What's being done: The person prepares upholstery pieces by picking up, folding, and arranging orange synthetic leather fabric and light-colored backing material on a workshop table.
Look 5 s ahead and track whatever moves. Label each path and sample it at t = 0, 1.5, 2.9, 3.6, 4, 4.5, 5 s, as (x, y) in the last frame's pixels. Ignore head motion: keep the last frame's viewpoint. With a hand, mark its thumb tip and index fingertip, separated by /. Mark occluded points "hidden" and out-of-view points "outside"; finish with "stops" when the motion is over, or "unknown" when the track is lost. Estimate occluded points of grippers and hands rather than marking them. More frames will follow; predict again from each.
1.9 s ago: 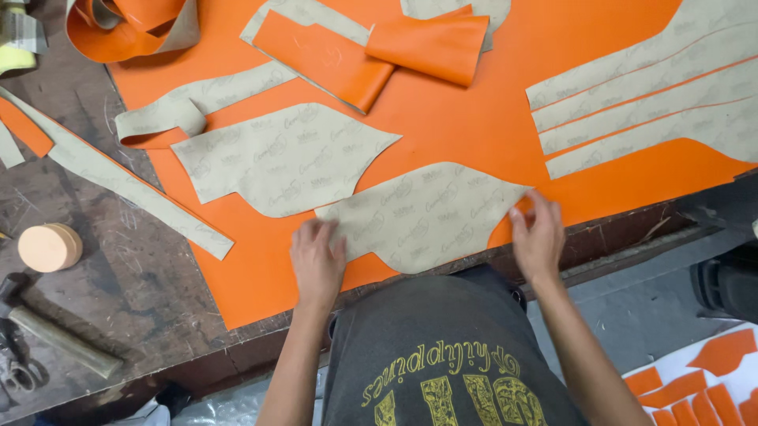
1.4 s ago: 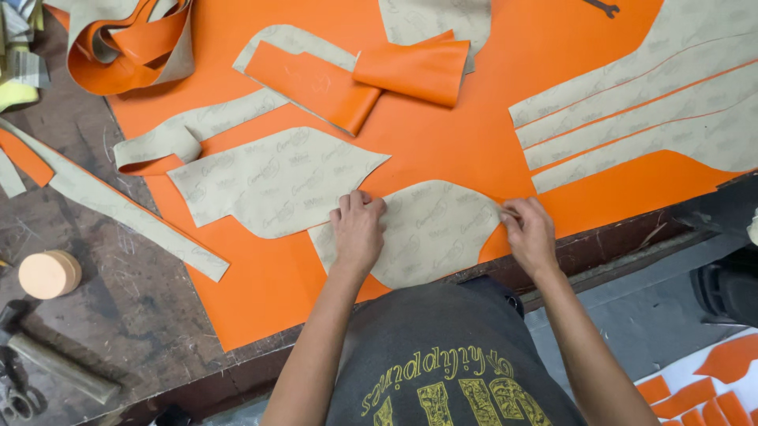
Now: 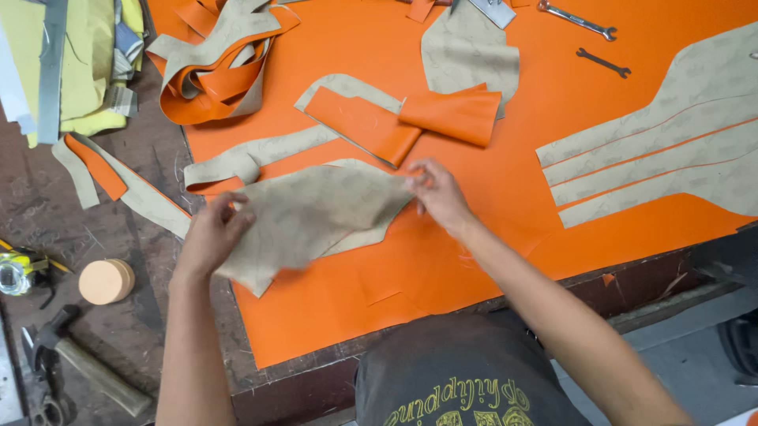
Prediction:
beige-backed pointed leather panel: (310, 220) (283, 199) stops
orange leather panel with beige back: (452, 115) (396, 236) (437, 154) (414, 178) stops
beige-backed pointed leather panel: (469, 57) (469, 57) (469, 57) (474, 38) (448, 91) (481, 224) (517, 250)
left hand: (249, 219)/(241, 201) (334, 267)/(312, 239) (330, 209)/(342, 193) (315, 235)/(308, 224) (401, 232)/(355, 183) (420, 288)/(414, 210) (429, 267)/(428, 254)
right hand: (411, 181)/(413, 172) (474, 228)/(483, 206) (522, 168)/(509, 161) (471, 102)/(486, 89) (416, 179)/(418, 172) (522, 204)/(511, 220) (592, 197)/(569, 218)

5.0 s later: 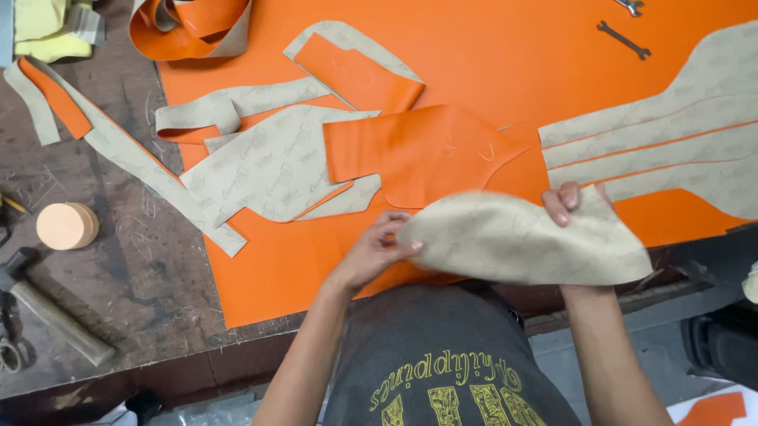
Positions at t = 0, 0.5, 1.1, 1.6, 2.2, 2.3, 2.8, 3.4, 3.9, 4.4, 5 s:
orange leather panel with beige back: (429, 154) (429, 154) (429, 154) (429, 154) (429, 154) (429, 154) (429, 154) (429, 154) (429, 154) (429, 154) (395, 164)
beige-backed pointed leather panel: (527, 240) (431, 236) (466, 226) (522, 210) (438, 238) (437, 244) (437, 240) (436, 251) (431, 249) (406, 249) (296, 174)
orange pointed leather panel: (433, 237) (433, 237) (433, 237) (433, 237) hidden hidden hidden (459, 217) (488, 210) hidden hidden
left hand: (421, 246)/(420, 232) (357, 229)/(354, 207) (547, 217)/(589, 200) (423, 238)/(408, 209) (358, 237)/(336, 200) (358, 241)/(340, 203) (362, 246)/(350, 214) (356, 254)/(358, 226) (366, 249)/(331, 221) (321, 253)/(312, 238) (257, 168)/(236, 133)
right hand: (603, 187)/(576, 207) (505, 223)/(507, 197) (524, 234)/(553, 171) (555, 215)/(544, 194) (510, 250)/(512, 246) (501, 260)/(503, 258) (505, 234)/(536, 204) (508, 267)/(525, 275) (499, 251)/(510, 227) (483, 246)/(484, 236) (429, 154)/(435, 109)

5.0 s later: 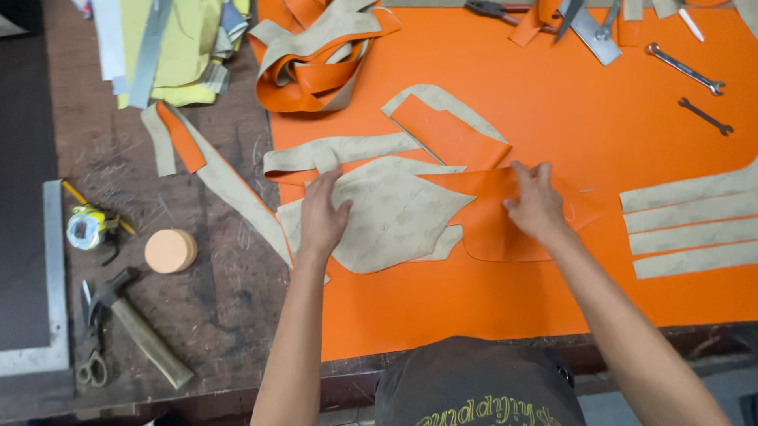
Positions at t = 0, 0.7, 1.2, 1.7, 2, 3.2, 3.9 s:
orange leather panel with beige back: (509, 217) (542, 252) (557, 242) (657, 216) outside (387, 312) (377, 320)
beige-backed pointed leather panel: (385, 213) (421, 208) outside (441, 1) stops
left hand: (351, 205)/(338, 173) (400, 209)/(410, 181) outside (513, 222)/(558, 188) (540, 231)/(552, 219) (316, 370)/(320, 360) (318, 358)/(301, 329)
right hand: (507, 205)/(516, 165) (596, 256)/(596, 252) (590, 294)/(588, 300) (591, 287)/(582, 268) (694, 287)/(693, 262) (456, 327)/(447, 320) (471, 303)/(483, 297)

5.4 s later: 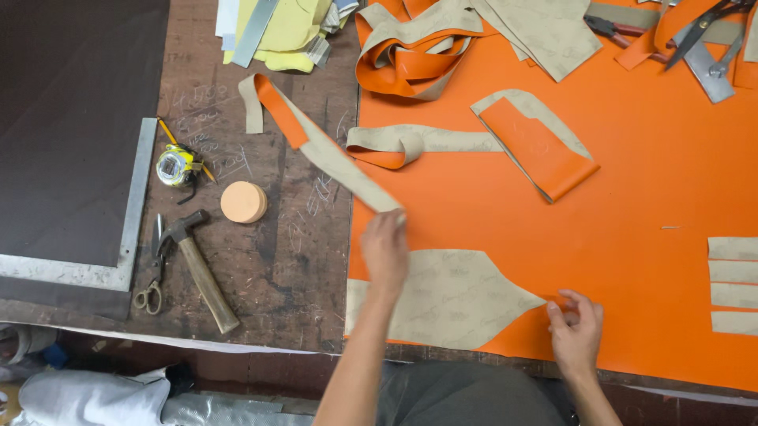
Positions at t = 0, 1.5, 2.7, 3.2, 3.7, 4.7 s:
long beige strip with folded orange end: (329, 160) (383, 189) (363, 161) stops
long curved beige leather strip: (412, 141) (412, 141) (487, 231) (646, 329) (671, 364) (652, 377)
left hand: (401, 225)/(401, 212) (374, 196)/(383, 164) (430, 142)/(405, 112) (504, 258)/(483, 226) (523, 339)/(522, 323) (490, 336)/(476, 326)
right hand: (551, 306)/(561, 295) (499, 245)/(499, 229) (600, 348)/(603, 343) outside outside outside

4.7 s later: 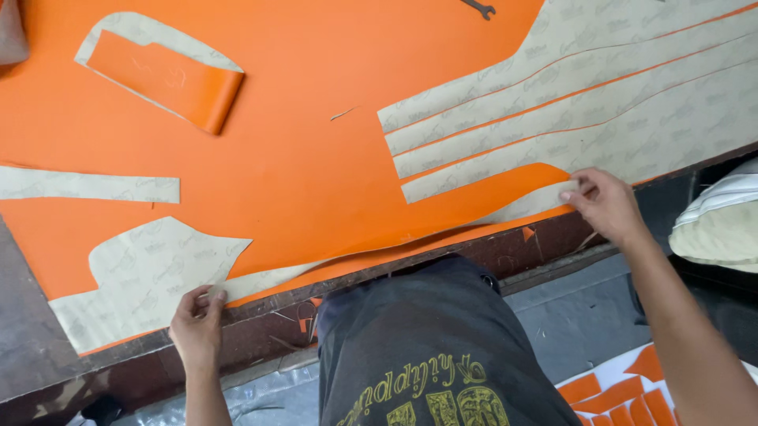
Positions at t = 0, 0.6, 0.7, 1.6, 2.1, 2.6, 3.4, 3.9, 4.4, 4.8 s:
orange leather panel with beige back: (152, 278) (152, 278) (152, 278) (152, 278) (152, 278) (152, 278) (90, 284) (103, 278) (124, 272) (124, 272)
long curved beige leather strip: (409, 243) (412, 239) (414, 239) (405, 230) (419, 226) (407, 216) (407, 216) (407, 216) (396, 224) (410, 218)
left hand: (221, 292)/(209, 288) (226, 290)/(207, 285) (266, 286)/(246, 276) (320, 286)/(299, 261) (296, 287)/(274, 267) (235, 314)/(208, 302) (109, 325)/(73, 326) (94, 327)/(52, 332) (194, 320)/(184, 302) (215, 299)/(205, 280)
right hand: (564, 194)/(572, 179) (561, 194)/(576, 191) (561, 194)/(575, 191) (579, 193)/(590, 184) (584, 188)/(592, 182) (432, 220)/(430, 197) (165, 268)/(158, 244) (174, 251)/(171, 235) (317, 269)/(316, 244) (467, 220)/(487, 187)

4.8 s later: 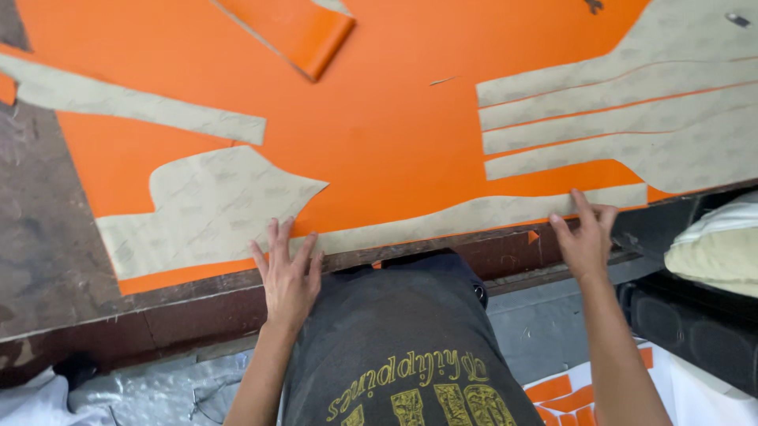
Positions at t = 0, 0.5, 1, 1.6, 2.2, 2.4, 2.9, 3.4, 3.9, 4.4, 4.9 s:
orange leather panel with beige back: (211, 213) (211, 213) (211, 213) (211, 213) (211, 213) (211, 219) (213, 231) (214, 227) stops
long curved beige leather strip: (480, 214) (459, 221) (473, 217) (495, 211) stops
left hand: (319, 255)/(314, 235) (392, 257)/(406, 232) (372, 252)/(369, 237) (269, 261)/(231, 253) (203, 270)/(151, 269) (193, 275)/(146, 274) (198, 273)/(149, 259) (173, 273)/(125, 270) (162, 280)/(121, 282) (164, 279)/(123, 280) (218, 258)/(179, 236)
right hand: (553, 220)/(577, 193) (581, 220)/(603, 197) (641, 210)/(666, 196) (549, 186)/(551, 170) (365, 202)/(360, 181) (298, 211)/(299, 185) (292, 224)/(296, 202) (298, 210)/(298, 193) (299, 203)/(297, 190) (296, 198)/(297, 192) (296, 190)/(299, 186)

